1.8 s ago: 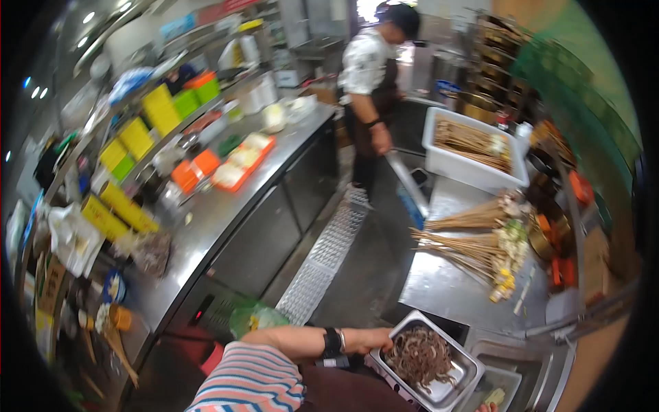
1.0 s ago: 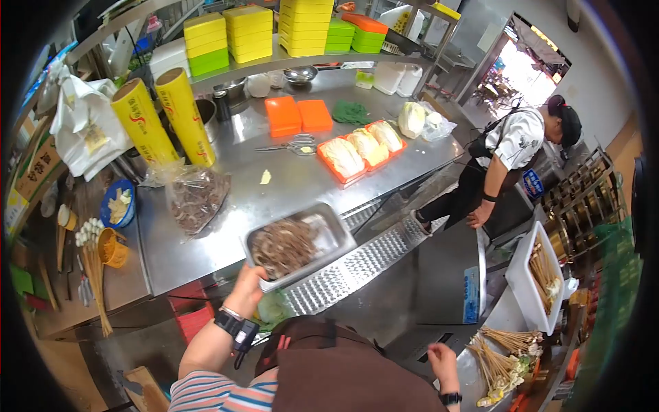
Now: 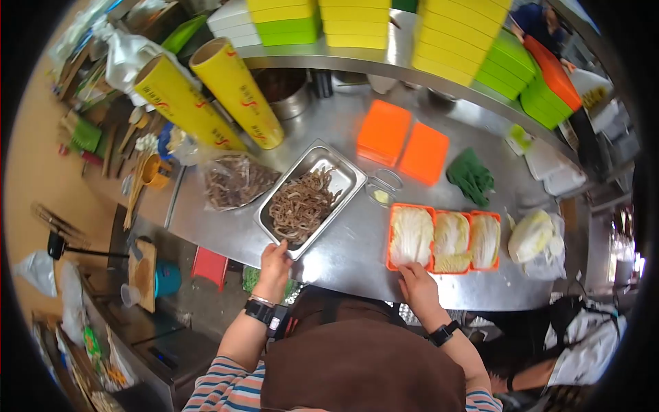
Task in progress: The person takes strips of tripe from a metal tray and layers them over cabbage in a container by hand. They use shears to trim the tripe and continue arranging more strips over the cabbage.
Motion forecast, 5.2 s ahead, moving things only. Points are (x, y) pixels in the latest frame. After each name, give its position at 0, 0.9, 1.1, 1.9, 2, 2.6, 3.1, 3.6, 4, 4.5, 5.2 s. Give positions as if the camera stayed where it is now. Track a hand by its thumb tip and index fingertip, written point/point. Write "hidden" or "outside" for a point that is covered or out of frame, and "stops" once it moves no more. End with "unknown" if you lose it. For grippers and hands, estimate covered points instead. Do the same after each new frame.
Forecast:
metal tray of tripe: (311, 199) (297, 181) stops
orange container of cabbage: (411, 237) (352, 252) stops
single strip of tripe: hidden hidden (266, 183) (338, 221) (349, 234) hidden hidden hidden hidden hidden hidden
handful of tripe strips: hidden hidden hidden hidden hidden hidden (287, 173) (251, 125) (264, 158) (276, 184) (259, 191)
left hand: (283, 238)/(281, 243) (278, 201)/(278, 196) (256, 180)/(262, 177) (309, 194)/(316, 187) (331, 219)/(339, 210) (286, 193)/(284, 177) (279, 171)/(284, 164) (246, 111)/(260, 95) (296, 194)/(300, 179) (254, 166)/(280, 162) (244, 174)/(263, 166)
right hand: (402, 281)/(402, 267) (396, 258)/(392, 255) (397, 251)/(393, 247) (356, 226)/(344, 232) (359, 230)/(349, 239) (313, 225)/(310, 213) (323, 214)/(322, 210) (307, 152)/(300, 153) (317, 158)/(297, 155) (273, 156)/(271, 162) (252, 187)/(254, 178)

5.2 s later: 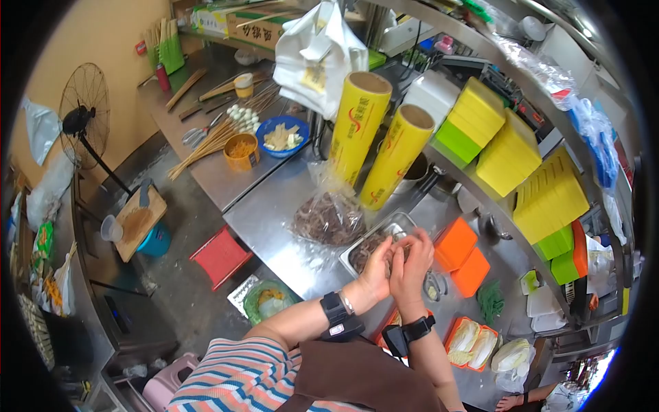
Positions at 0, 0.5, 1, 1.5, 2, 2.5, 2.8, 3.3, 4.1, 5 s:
handful of tripe strips: (396, 257) (308, 256) (235, 285) (242, 288) hidden hidden hidden hidden hidden (441, 326)
left hand: (389, 237)/(408, 240) (300, 228)/(308, 232) (218, 252)/(226, 271) (224, 258)/(235, 275) (268, 275)/(262, 252) (264, 292)/(262, 267) (254, 281)/(255, 284) (247, 273)/(249, 283) (403, 304)/(407, 300) (407, 301)/(413, 300)
right hand: (396, 252)/(399, 246) (359, 249)/(357, 233) (349, 255)/(338, 263) (327, 263)/(317, 278) (261, 263)/(236, 262) (228, 274)/(216, 277) (228, 281)/(225, 290) (223, 278)/(219, 287) (463, 303)/(453, 313) (442, 331)/(444, 329)

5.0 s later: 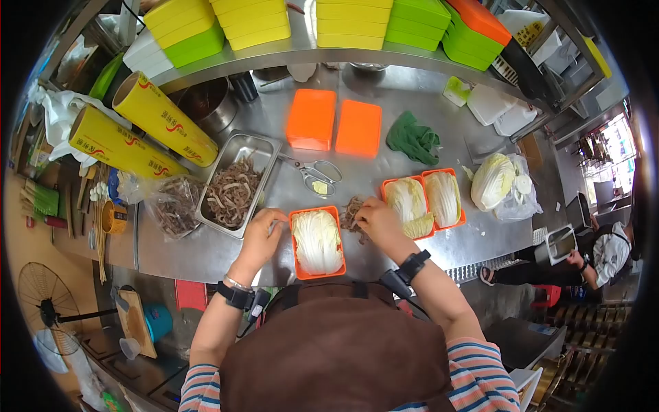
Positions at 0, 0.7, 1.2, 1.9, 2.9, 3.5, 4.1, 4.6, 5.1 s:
handful of tripe strips: (355, 215) (353, 205) (323, 210) (316, 221) (320, 224) (320, 223) (342, 217) (330, 217) (322, 220)
left hand: (279, 224)/(284, 219) (335, 191)/(339, 184) (288, 210)/(290, 199) (290, 217)/(289, 214) (292, 221)/(289, 219) (292, 223)/(289, 220) (333, 219)/(337, 214) (323, 215)/(333, 208) (294, 217)/(302, 212)
right hand: (361, 220)/(361, 215) (367, 215)/(365, 201) (358, 214)/(358, 209) (335, 213)/(340, 211) (343, 218)/(343, 218) (346, 214)/(349, 211) (344, 236)/(346, 229) (337, 227)/(337, 219) (355, 211)/(351, 202)

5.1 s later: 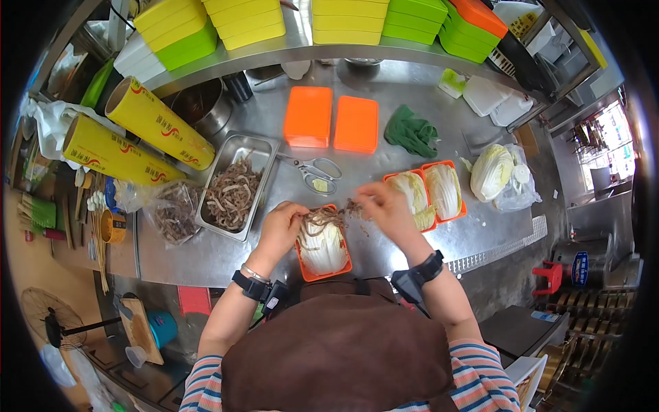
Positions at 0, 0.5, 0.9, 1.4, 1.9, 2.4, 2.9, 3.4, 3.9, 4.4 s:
handful of tripe strips: (325, 218) (324, 219) (353, 214) (325, 219) (319, 221) (313, 223) (315, 222) (319, 221) (328, 220) (322, 220)
left hand: (297, 216)/(304, 211) (301, 220)/(308, 217) (335, 208)/(337, 193) (311, 232)/(316, 224) (313, 230)/(317, 223) (298, 226)/(297, 221) (295, 226)/(293, 221) (302, 218)/(306, 209) (315, 217)/(321, 208) (294, 222)/(299, 214)
right hand: (359, 208)/(354, 199) (362, 208)/(361, 200) (366, 205)/(359, 202) (346, 223)/(346, 216) (326, 237)/(319, 224) (322, 220)/(326, 215) (332, 215)/(331, 211) (336, 218)/(332, 213) (363, 222)/(363, 213) (361, 216)/(359, 211)

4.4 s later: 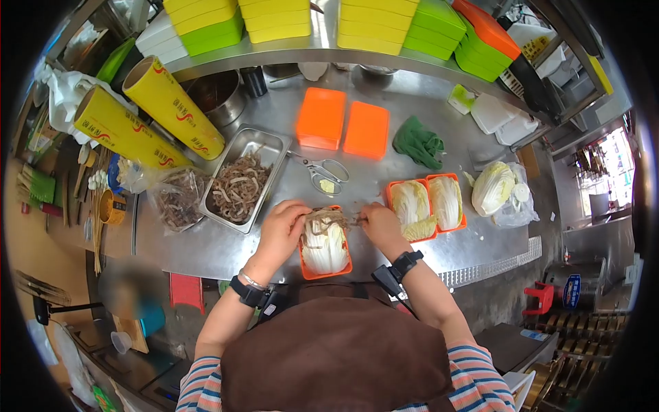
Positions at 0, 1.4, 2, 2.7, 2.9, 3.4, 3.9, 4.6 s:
handful of tripe strips: hidden (225, 167) (158, 107) (197, 281) (181, 313) hidden hidden hidden
left hand: (301, 218)/(307, 211) (219, 160)/(217, 158) (137, 81)/(145, 71) (188, 290)/(187, 281) (180, 330)/(159, 307) (166, 369)/(151, 334) (128, 344)/(125, 338) (122, 338)/(134, 336)
right hand: (365, 220)/(364, 214) (356, 229)/(356, 225) (271, 148)/(256, 151) (192, 248)/(173, 257) (175, 279)/(163, 284) (146, 331)/(141, 328) (144, 312)/(142, 316) (143, 324)/(146, 328)

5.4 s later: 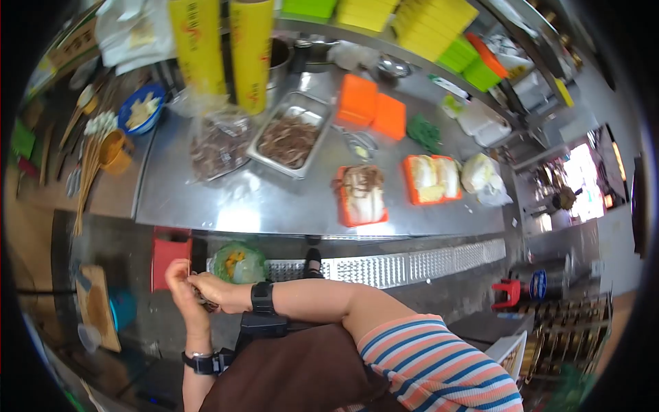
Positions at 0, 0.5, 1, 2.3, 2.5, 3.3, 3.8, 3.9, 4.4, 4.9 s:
handful of tripe strips: (204, 298) (337, 200) (416, 151) (395, 118) (389, 128) (346, 182) (373, 186) (375, 194) (373, 175) (359, 175)
left hand: (182, 278)/(184, 264) (312, 180)/(327, 175) (413, 139)/(407, 132) (389, 104)/(381, 107) (371, 116)/(366, 119) (341, 197)/(343, 176) (354, 195)/(352, 190) (354, 201)/(353, 194) (352, 183)/(351, 180) (341, 184)/(338, 181)
right hand: (186, 279)/(188, 290) (351, 176)/(341, 186) (432, 152)/(421, 152) (414, 111)/(402, 116) (416, 140)/(406, 137) (366, 176)/(361, 168) (399, 183)/(396, 180) (404, 192)/(400, 190) (395, 178)/(392, 174) (381, 178)/(378, 175)

